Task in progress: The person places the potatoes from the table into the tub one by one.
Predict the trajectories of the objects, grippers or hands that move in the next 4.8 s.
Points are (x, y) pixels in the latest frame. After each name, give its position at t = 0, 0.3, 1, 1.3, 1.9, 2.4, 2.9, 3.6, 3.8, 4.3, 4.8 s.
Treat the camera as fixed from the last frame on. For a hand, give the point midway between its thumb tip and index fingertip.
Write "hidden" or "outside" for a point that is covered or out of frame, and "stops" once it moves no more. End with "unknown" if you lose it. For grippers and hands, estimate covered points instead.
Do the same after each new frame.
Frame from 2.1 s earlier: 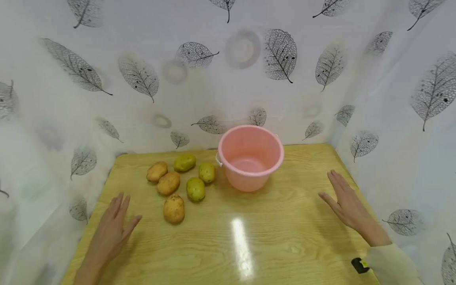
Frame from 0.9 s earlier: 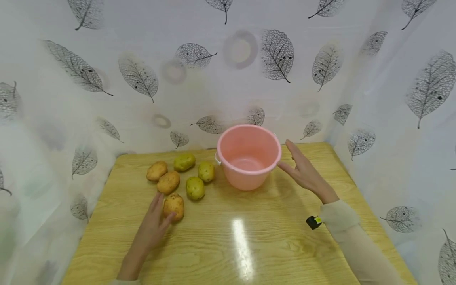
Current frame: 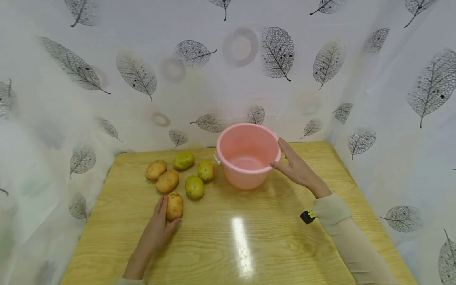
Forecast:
speckled brown potato: (174, 207) (174, 206) (173, 204) (172, 204) (170, 195) (168, 178) (171, 162) (176, 155) (181, 152) (207, 145) (235, 142)
left hand: (171, 207) (171, 207) (170, 203) (169, 204) (168, 194) (166, 178) (169, 164) (173, 156) (178, 153) (205, 145) (235, 141)

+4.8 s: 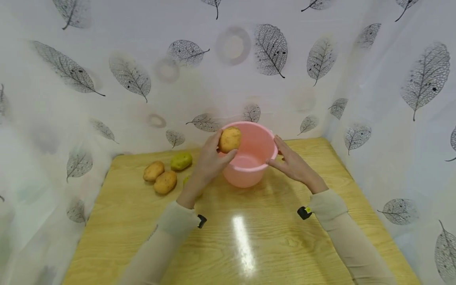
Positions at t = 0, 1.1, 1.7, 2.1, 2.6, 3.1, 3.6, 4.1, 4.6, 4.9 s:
speckled brown potato: (230, 140) (257, 143) (260, 160) (251, 157) stops
left hand: (230, 139) (257, 141) (258, 144) (256, 142) (233, 140) (205, 146) (185, 150) (182, 163) (184, 181) (184, 186)

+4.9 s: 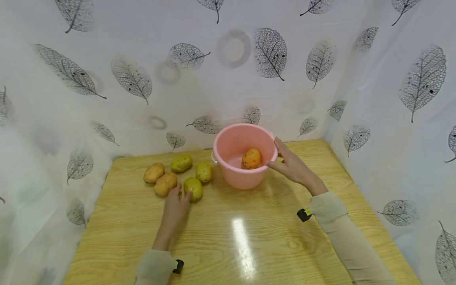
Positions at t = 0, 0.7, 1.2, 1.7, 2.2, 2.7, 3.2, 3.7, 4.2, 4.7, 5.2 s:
green potato: (193, 189) (193, 188) (194, 187) (195, 187) (194, 187) (191, 188) (185, 182) (181, 173) (178, 161) (171, 148) (173, 148)
left hand: (184, 187) (189, 189) (191, 188) (193, 187) (192, 187) (190, 188) (184, 182) (178, 172) (177, 159) (169, 147) (172, 147)

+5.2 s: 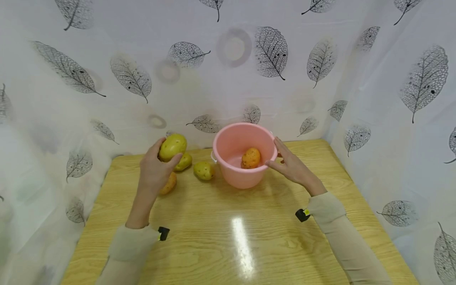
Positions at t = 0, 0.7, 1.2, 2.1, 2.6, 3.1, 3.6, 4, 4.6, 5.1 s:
green potato: (172, 147) (200, 144) (221, 144) (251, 148) (253, 148) (249, 158) (245, 167) stops
left hand: (171, 146) (200, 142) (221, 142) (252, 146) (255, 147) (257, 153) (252, 148) (226, 145) (191, 148) (164, 154)

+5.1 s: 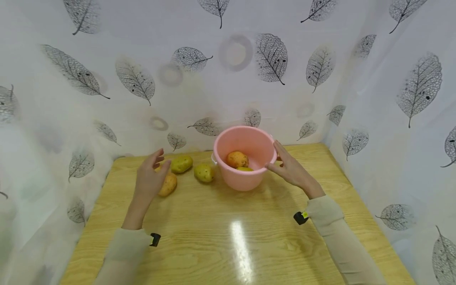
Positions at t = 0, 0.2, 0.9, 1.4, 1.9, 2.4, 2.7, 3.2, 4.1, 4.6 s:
left hand: (165, 155) (159, 158) (155, 167) (155, 176) (156, 181) (159, 184) (161, 184) (164, 184) (164, 182) (162, 178)

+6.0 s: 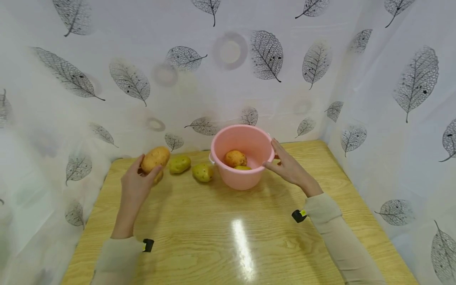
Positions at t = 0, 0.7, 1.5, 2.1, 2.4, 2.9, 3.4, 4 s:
oblong brown potato: (155, 159) (152, 152) (180, 147) (208, 143) (222, 142) (241, 143) (250, 143) (253, 159)
left hand: (150, 160) (148, 152) (177, 147) (205, 142) (219, 141) (241, 142) (249, 143) (249, 145)

